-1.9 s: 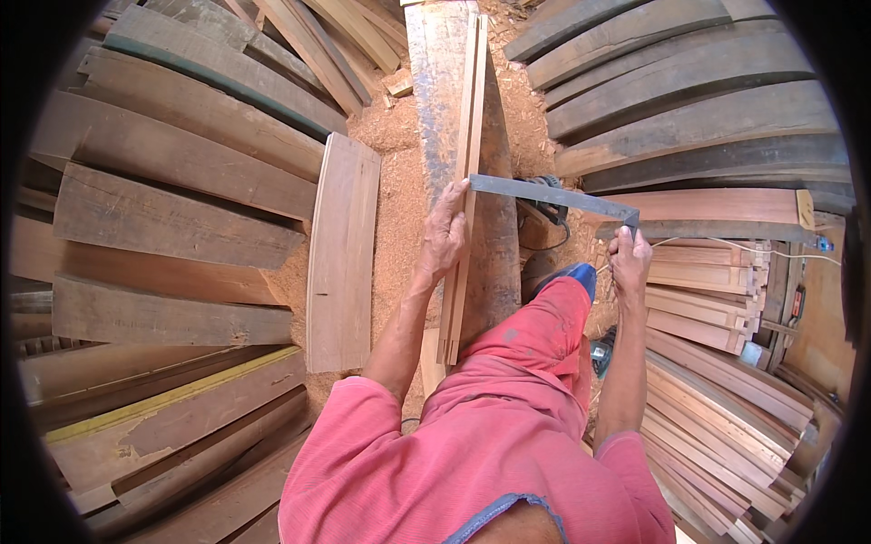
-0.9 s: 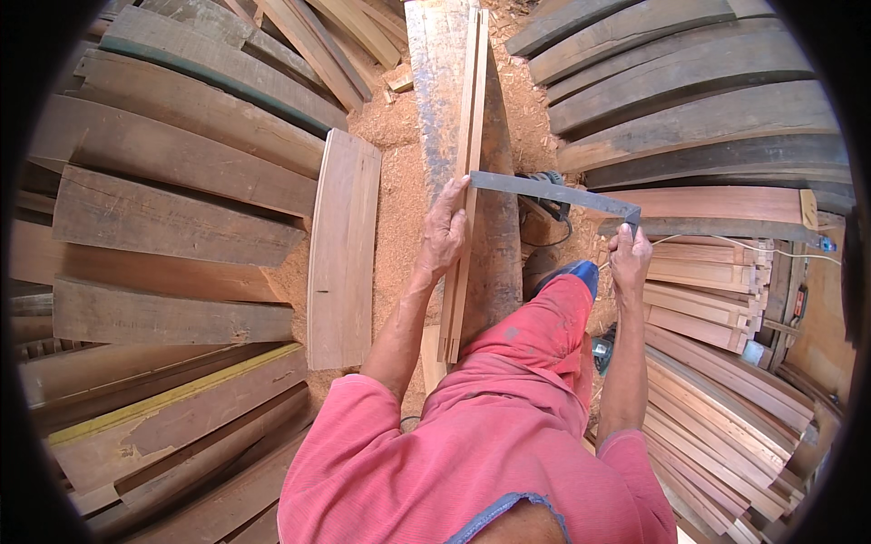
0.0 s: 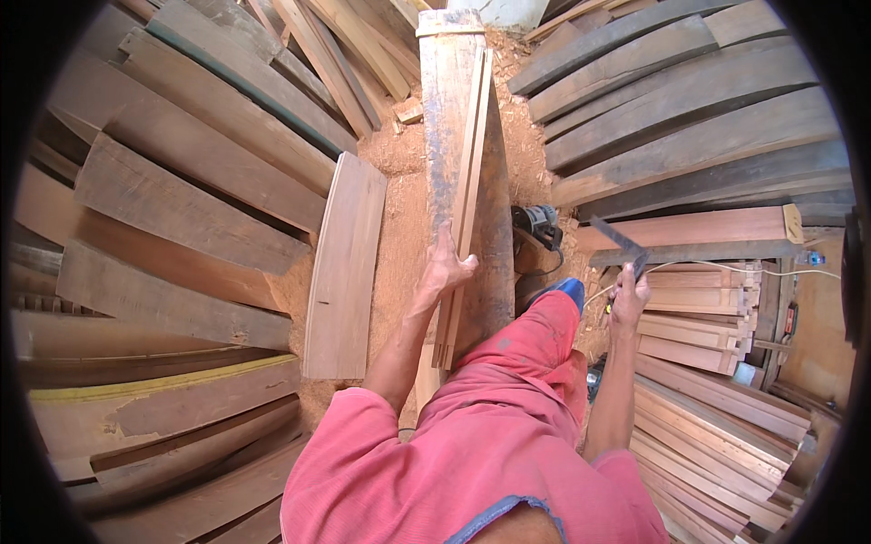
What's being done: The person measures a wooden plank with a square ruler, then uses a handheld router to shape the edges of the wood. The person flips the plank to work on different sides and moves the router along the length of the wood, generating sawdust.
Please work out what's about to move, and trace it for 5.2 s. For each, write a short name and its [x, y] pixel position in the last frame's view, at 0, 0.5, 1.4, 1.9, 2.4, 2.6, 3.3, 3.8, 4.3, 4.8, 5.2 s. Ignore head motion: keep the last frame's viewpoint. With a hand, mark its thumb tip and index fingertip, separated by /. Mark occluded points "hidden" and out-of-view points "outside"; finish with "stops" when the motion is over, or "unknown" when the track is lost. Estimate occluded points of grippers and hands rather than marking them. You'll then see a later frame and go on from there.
metal square ruler: [619, 239] [613, 281] [593, 275] [543, 247] [526, 216] [483, 235] [551, 259] [522, 313] [521, 309] [524, 297] [571, 249]
grooved plank with notched end: [464, 211] [421, 254] [381, 168] [414, 221] [435, 266] [417, 278] [360, 292] [366, 296] [371, 295] [370, 280] [298, 246]
left hand: [474, 258]/[445, 220] [402, 281]/[411, 257] [366, 224]/[378, 207] [394, 271]/[417, 247] [438, 305]/[402, 223] [419, 334]/[403, 247] [382, 333]/[338, 277] [382, 340]/[340, 279] [390, 337]/[346, 284] [385, 317]/[348, 263] [268, 266]/[250, 262]
right hand: [629, 264]/[625, 267] [622, 300]/[620, 307] [601, 300]/[597, 300] [477, 328]/[519, 304] [450, 331]/[471, 290] [463, 349]/[482, 308] [619, 334]/[611, 327] [615, 347]/[617, 355] [609, 339]/[612, 347] [613, 333]/[614, 339] [629, 309]/[626, 319]

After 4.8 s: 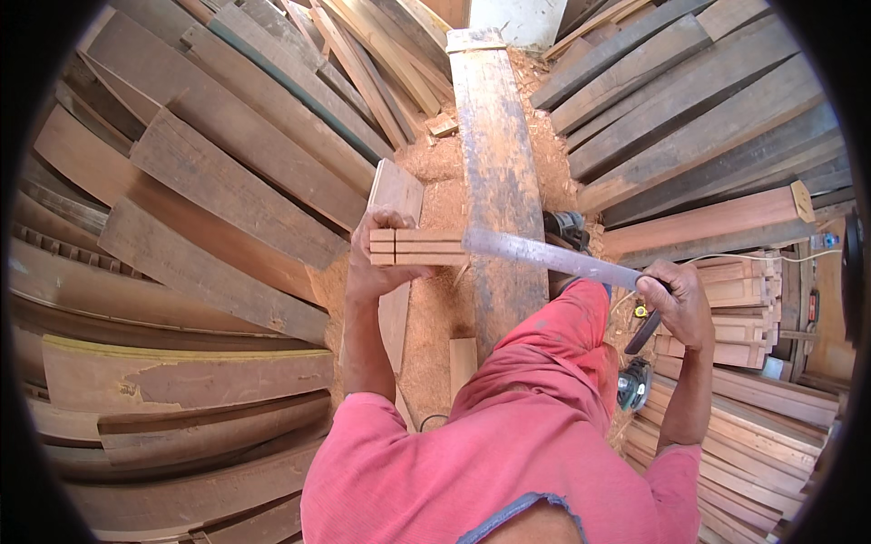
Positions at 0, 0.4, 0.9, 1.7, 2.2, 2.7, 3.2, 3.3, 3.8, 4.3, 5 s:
metal square ruler: [558, 258] [592, 214] [579, 201] [658, 319] [629, 323] [621, 314] [613, 304] stops
grooved plank with notched end: [418, 246] [344, 229] [374, 320] [419, 316] stops
short wooden block: [463, 363] [463, 363] [463, 363] [463, 363] [463, 363] [463, 363] [463, 363] [463, 363] [467, 367] [462, 355] [440, 296]
left hand: [434, 269]/[401, 223] [320, 237]/[300, 237] [333, 390]/[337, 385] [508, 241]/[476, 217] [486, 258]/[466, 228] [514, 244]/[491, 221] [431, 384]/[421, 389] [452, 407]/[435, 415] [486, 394]/[459, 388] [472, 386]/[455, 379] [447, 329]/[420, 324]
right hand: [641, 279]/[644, 291] [653, 266]/[653, 279] [627, 258]/[622, 263] [659, 336]/[655, 332] [658, 347]/[657, 345] [565, 236]/[565, 220] [531, 214]/[550, 209] [533, 211]/[554, 209] [538, 207]/[555, 207] [529, 219]/[547, 215] [524, 225]/[543, 217]

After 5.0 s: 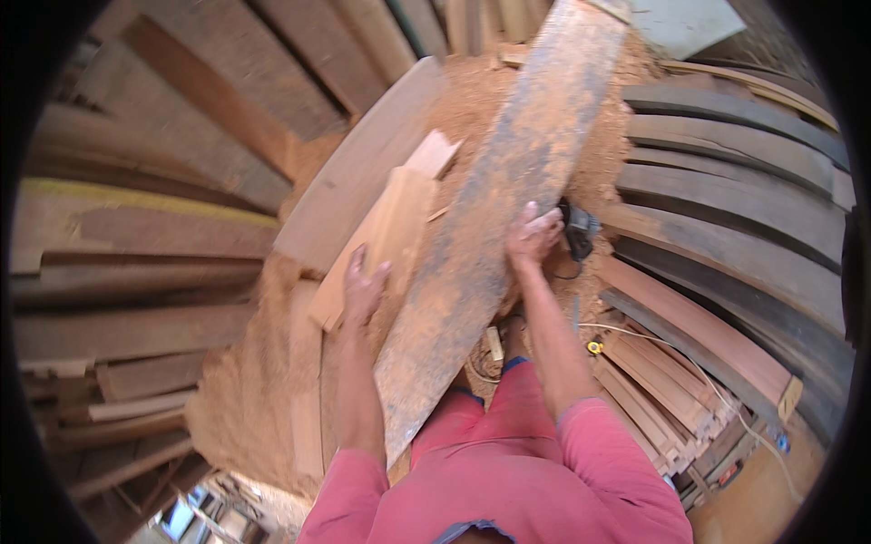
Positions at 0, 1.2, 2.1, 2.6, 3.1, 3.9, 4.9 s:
short wooden block: [395, 231] [406, 256] stops
long smooth wooden plank: [306, 378] [306, 375] [299, 415] [354, 349] [431, 341] [464, 314] [531, 161]
left hand: [387, 267]/[366, 245] [328, 412]/[300, 378] [297, 439]/[320, 411] [353, 428]/[368, 415] [389, 419]/[394, 391] [412, 397]/[404, 371] [485, 297]/[480, 239]
right hand: [530, 207]/[555, 210] [554, 226]/[558, 228] [309, 377]/[311, 374] [349, 338]/[355, 326] [459, 300]/[453, 287] [481, 336]/[469, 326] [550, 340]/[548, 344]

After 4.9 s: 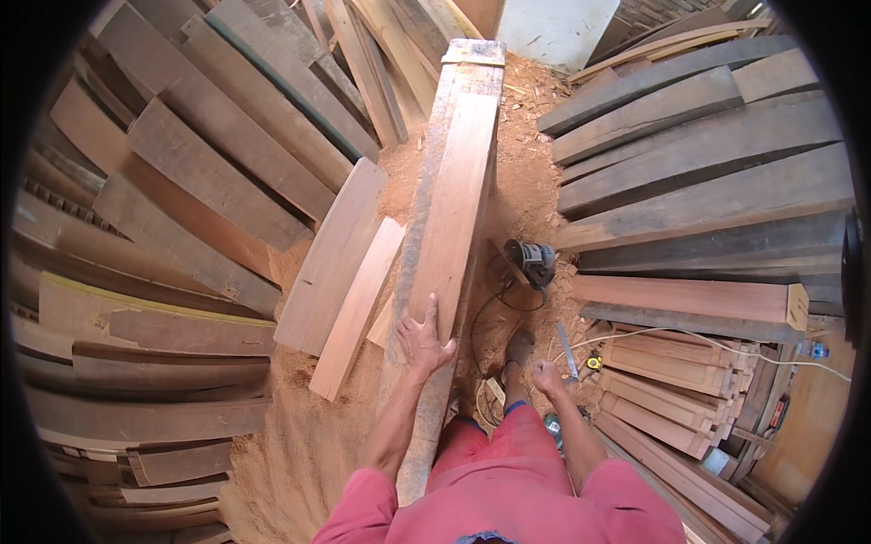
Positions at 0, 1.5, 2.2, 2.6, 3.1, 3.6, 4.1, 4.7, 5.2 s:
long smooth wooden plank: [452, 218] [463, 188] [465, 202] [473, 179] [473, 179] [476, 187] [477, 193] stops
gray handheld router: [532, 261] [532, 261] [533, 260] [550, 281] [545, 334] [562, 319] [511, 309] [496, 318] [500, 303]
left hand: [453, 341]/[431, 293] [448, 210]/[431, 188] [457, 212]/[437, 183] [516, 246]/[506, 204] [479, 372]/[478, 379] [438, 271]/[431, 269] [445, 265]/[434, 249] [448, 265]/[444, 256] [444, 262]/[444, 255]
right hand: [534, 366]/[534, 370] [542, 292]/[541, 299] [538, 270]/[537, 271] [550, 322]/[552, 311] [546, 384]/[552, 368] [552, 383]/[561, 368] [486, 382]/[500, 366] [451, 382]/[460, 376] [459, 368]/[467, 361]

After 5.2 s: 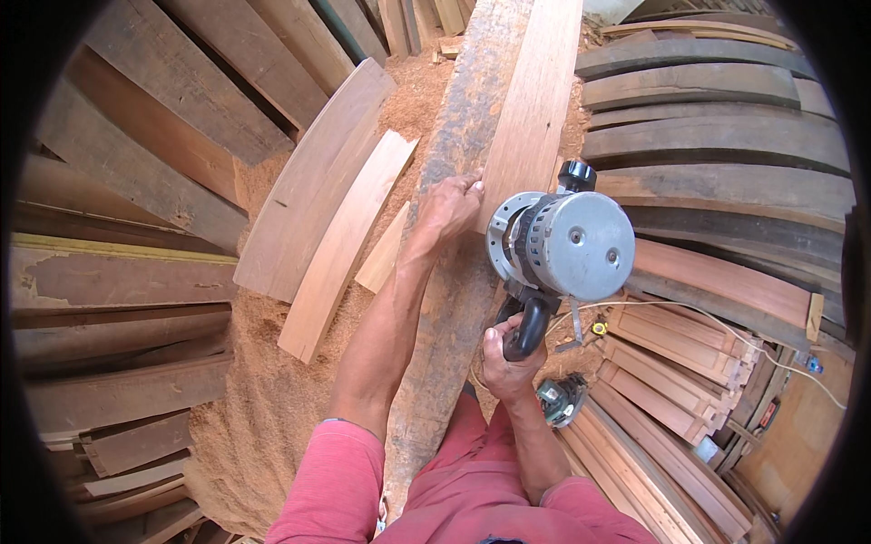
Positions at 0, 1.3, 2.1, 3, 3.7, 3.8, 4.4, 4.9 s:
gray handheld router: [561, 248] [571, 193] [577, 150] [587, 100] [590, 79] [591, 75] [593, 55] [596, 40]
left hand: [480, 185]/[475, 177] [477, 187]/[472, 176] [476, 187]/[470, 178] [474, 191]/[469, 183] [499, 138]/[489, 135] [499, 139]/[489, 136] stops
right hand: [494, 331]/[506, 323] [510, 281]/[526, 266] [524, 237]/[536, 225] [541, 174]/[554, 164] [549, 144]/[561, 136] [551, 141]/[563, 131] [555, 116]/[566, 104] [563, 91]/[572, 84]

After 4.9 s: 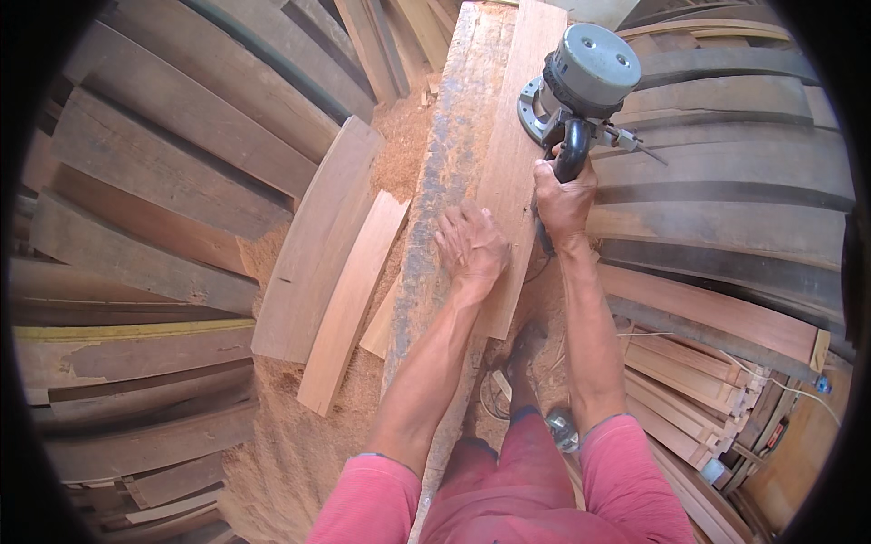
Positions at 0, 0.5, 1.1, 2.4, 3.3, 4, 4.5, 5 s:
long smooth wooden plank: [514, 166] [519, 157] [522, 145] [524, 123] [528, 115] [526, 122] [526, 195] [516, 207]
gray handheld router: [581, 87] [583, 66] [584, 41] [582, 5] outside [620, 114] [586, 302] [594, 344]
left hand: [486, 217]/[471, 214] [499, 167]/[480, 162] [497, 158]/[481, 158] [497, 165]/[481, 169] [495, 168]/[480, 169] [483, 166]/[470, 166] [512, 239]/[494, 198] [463, 326]/[462, 283]
right hand: [542, 162]/[552, 152] [546, 137]/[556, 127] [552, 108]/[560, 100] [560, 53]/[566, 47] [561, 22]/[566, 19] [624, 134]/[625, 132] [584, 355]/[586, 336] [559, 428]/[571, 407]

